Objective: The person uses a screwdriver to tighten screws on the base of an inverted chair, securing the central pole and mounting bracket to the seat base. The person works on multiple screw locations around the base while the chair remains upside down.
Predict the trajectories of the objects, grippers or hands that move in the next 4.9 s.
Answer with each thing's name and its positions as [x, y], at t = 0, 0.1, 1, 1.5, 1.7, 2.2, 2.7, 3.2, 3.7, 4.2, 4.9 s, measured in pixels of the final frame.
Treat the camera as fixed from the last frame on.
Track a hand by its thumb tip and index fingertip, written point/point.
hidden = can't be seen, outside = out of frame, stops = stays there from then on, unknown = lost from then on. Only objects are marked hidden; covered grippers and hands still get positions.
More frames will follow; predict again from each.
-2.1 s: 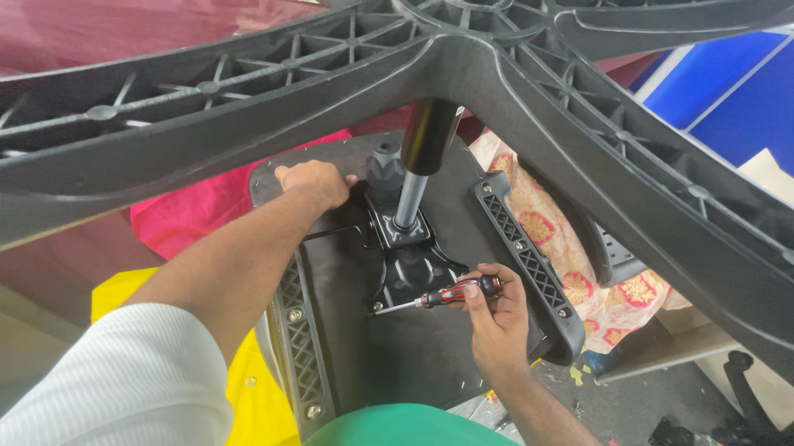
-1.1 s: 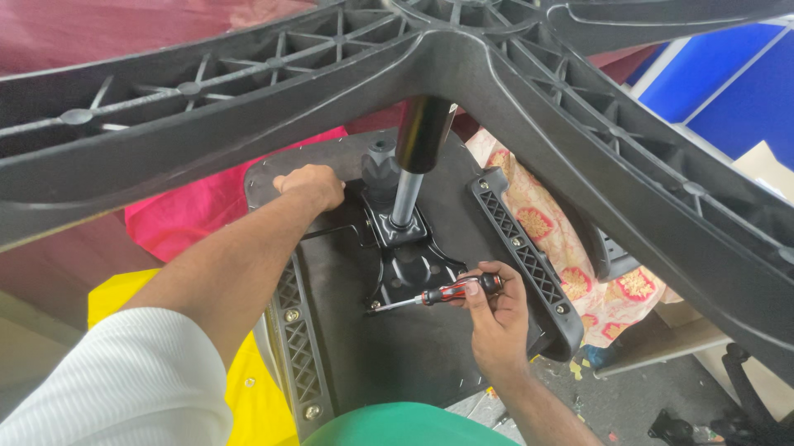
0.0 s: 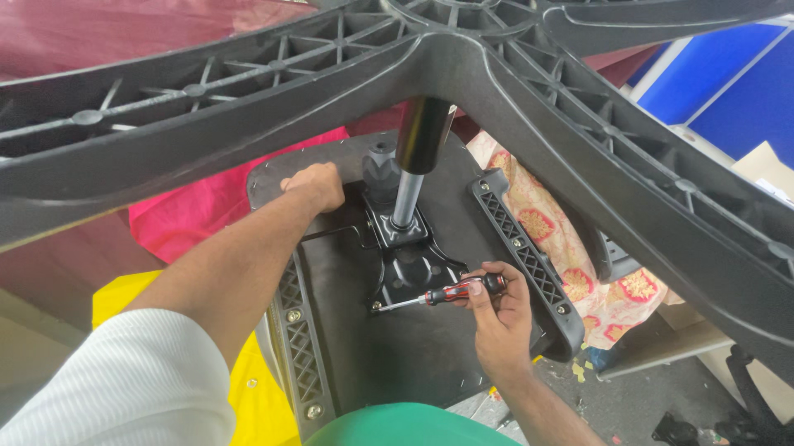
red and black screwdriver: [447, 294] [447, 294] [446, 296] [459, 298] [451, 328] [452, 294] [518, 339] [564, 351] [607, 240] [524, 242] [525, 235]
black office chair: [404, 211] [404, 211] [404, 211] [404, 211] [404, 211] [404, 211] [404, 211] [383, 204] [371, 219] [374, 222] [377, 214]
small silver screw: hidden hidden hidden [328, 189] [335, 216] [404, 259] [491, 266] [552, 277] [558, 229] hidden hidden
left hand: [334, 191]/[331, 180] [341, 188]/[332, 177] [341, 190]/[336, 175] [315, 184]/[317, 180] [324, 208]/[326, 206] [395, 254]/[396, 257] [449, 211]/[369, 125] [407, 152]/[381, 128] [398, 150]/[369, 130] [408, 154]/[362, 135] [412, 141]/[381, 142]
right hand: [477, 285]/[486, 268] [476, 286]/[485, 267] [475, 286]/[483, 268] [485, 276]/[497, 260] [463, 286]/[474, 269] [405, 273]/[409, 254] [498, 276]/[507, 267] [562, 288]/[572, 280] [577, 237]/[574, 229] [490, 244]/[486, 233] [490, 245]/[485, 232]

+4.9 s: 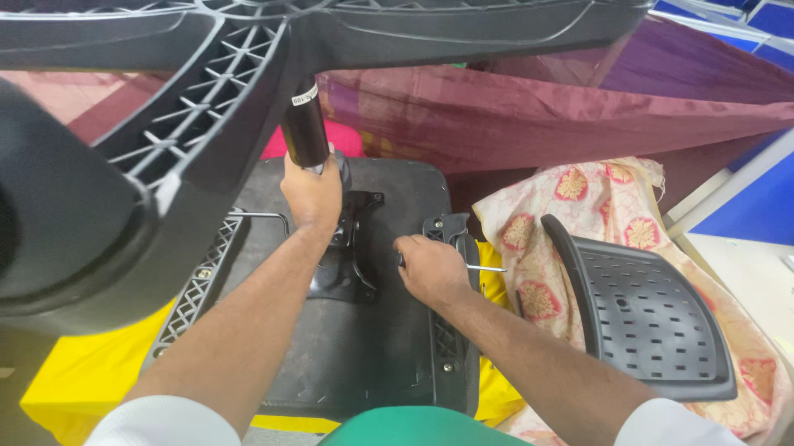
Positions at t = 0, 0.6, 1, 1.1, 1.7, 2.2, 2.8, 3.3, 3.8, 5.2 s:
red and black screwdriver: [437, 263] [402, 167] [393, 175] [393, 175] [420, 185] [428, 188] [424, 191] [395, 181] [423, 188] [422, 191]
left hand: [331, 145]/[308, 140] [338, 150]/[324, 151] stops
right hand: [399, 262]/[397, 248] [391, 173]/[387, 168] [387, 183]/[383, 178] [387, 185]/[384, 180] [375, 186]/[386, 180] [385, 186]/[394, 181] [387, 187]/[384, 181] [375, 191]/[386, 182] [379, 183]/[386, 178] [380, 187]/[393, 182]

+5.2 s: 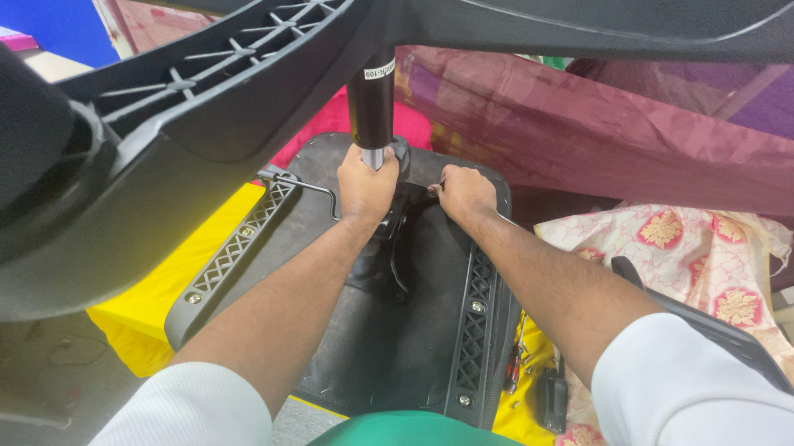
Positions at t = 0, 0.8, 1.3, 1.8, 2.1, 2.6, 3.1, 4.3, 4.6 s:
red and black screwdriver: [474, 201] [474, 204] [473, 204] [473, 204] [446, 185] [482, 150] [465, 154] [444, 138] [441, 136]
left hand: [391, 149]/[383, 145] [390, 149]/[381, 141] [392, 174]/[379, 168] [384, 173]/[375, 172] stops
right hand: [429, 189]/[445, 185] [426, 189]/[439, 187] [427, 187]/[435, 188] [425, 193]/[434, 185] [430, 194]/[434, 173] [484, 115]/[484, 91] [458, 139]/[464, 99] [440, 120]/[450, 79] [446, 97]/[445, 77]

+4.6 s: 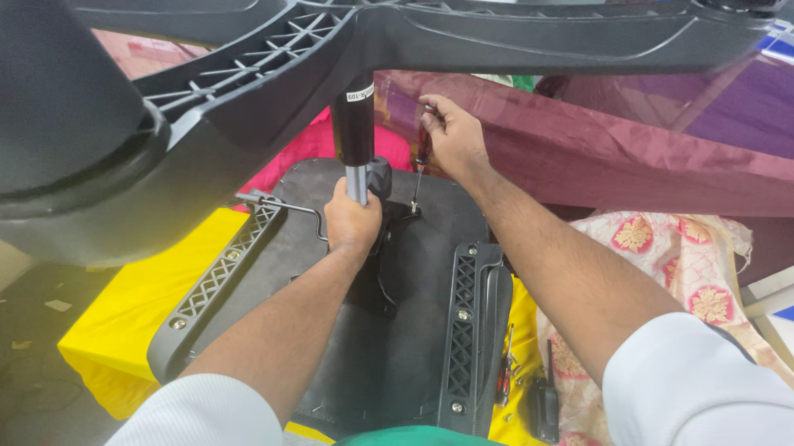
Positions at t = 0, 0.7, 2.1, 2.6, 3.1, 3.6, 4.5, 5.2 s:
right hand: [424, 117]/[422, 99] [431, 103]/[421, 109] [431, 107]/[415, 102] [430, 109]/[415, 106] [431, 111]/[415, 105] [428, 111]/[414, 109] [430, 110]/[415, 105] [418, 115]/[429, 114]

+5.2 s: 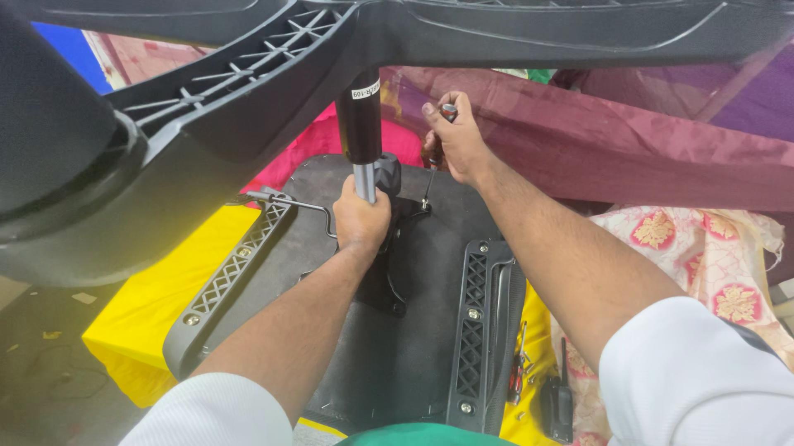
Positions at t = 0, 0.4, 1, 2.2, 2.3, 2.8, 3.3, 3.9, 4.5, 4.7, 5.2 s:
right hand: [428, 104]/[439, 104] [424, 110]/[435, 110] [436, 102]/[423, 102] [445, 115]/[439, 104] [433, 105]/[429, 101] [425, 102]/[438, 99] [430, 108]/[438, 108] [436, 105]/[427, 103] [427, 108]/[439, 108] [441, 106]/[430, 101] [420, 101]/[423, 101]

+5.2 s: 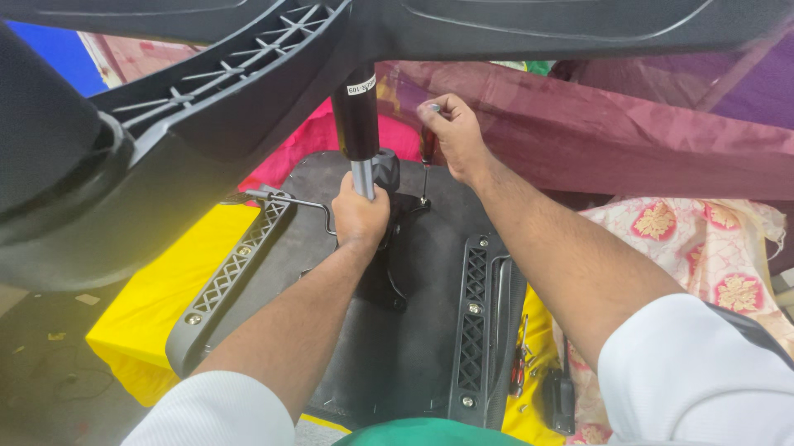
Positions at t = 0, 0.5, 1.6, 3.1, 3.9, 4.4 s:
right hand: [418, 102]/[421, 102] [422, 116]/[437, 110] [429, 108]/[420, 102] [427, 119]/[435, 113] [431, 106]/[424, 99] [430, 107]/[425, 101]

